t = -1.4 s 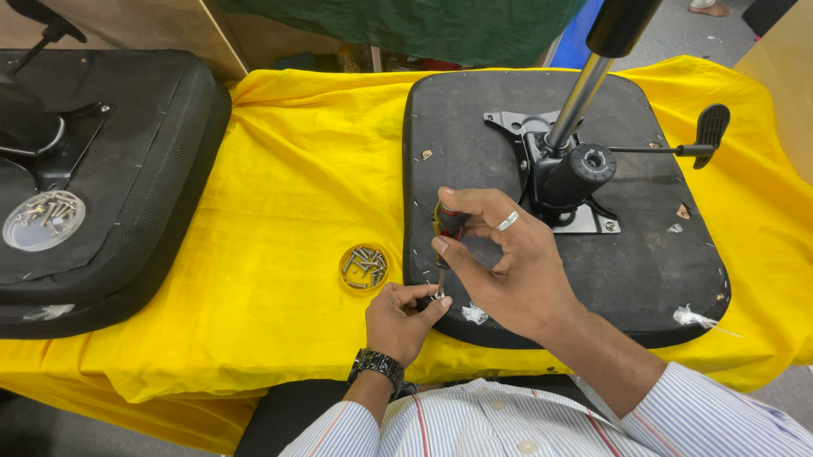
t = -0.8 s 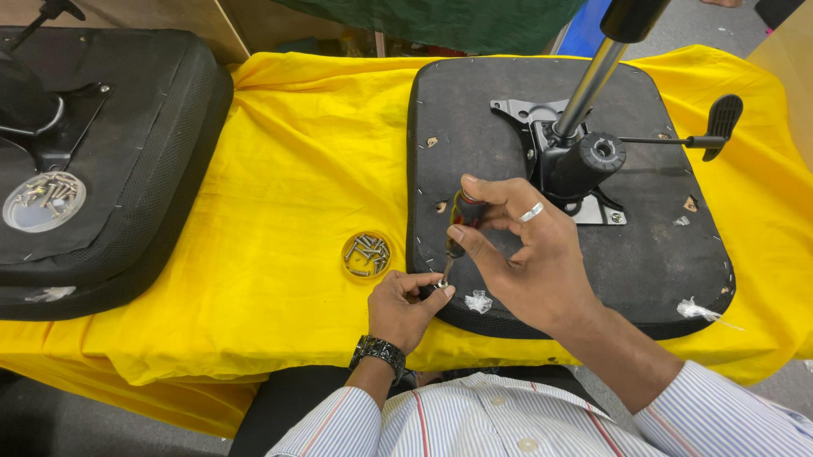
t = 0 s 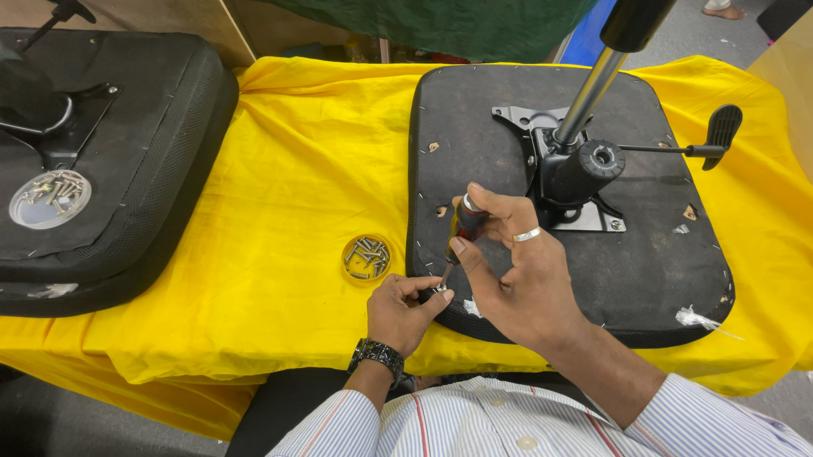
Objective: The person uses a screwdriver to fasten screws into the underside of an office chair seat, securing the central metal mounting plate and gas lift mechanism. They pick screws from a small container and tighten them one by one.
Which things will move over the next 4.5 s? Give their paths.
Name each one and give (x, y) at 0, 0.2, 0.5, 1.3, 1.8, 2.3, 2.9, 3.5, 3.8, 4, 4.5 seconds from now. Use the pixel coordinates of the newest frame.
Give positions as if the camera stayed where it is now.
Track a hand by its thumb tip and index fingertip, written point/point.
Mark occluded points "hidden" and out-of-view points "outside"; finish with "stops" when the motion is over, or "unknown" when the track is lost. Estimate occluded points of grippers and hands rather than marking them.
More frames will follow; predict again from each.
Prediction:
right hand: (455, 244)/(470, 194) (449, 247)/(469, 202) (451, 248)/(467, 202) (446, 248)/(462, 199) (445, 245)/(466, 192) (438, 243)/(462, 192) (443, 236)/(459, 190) stops

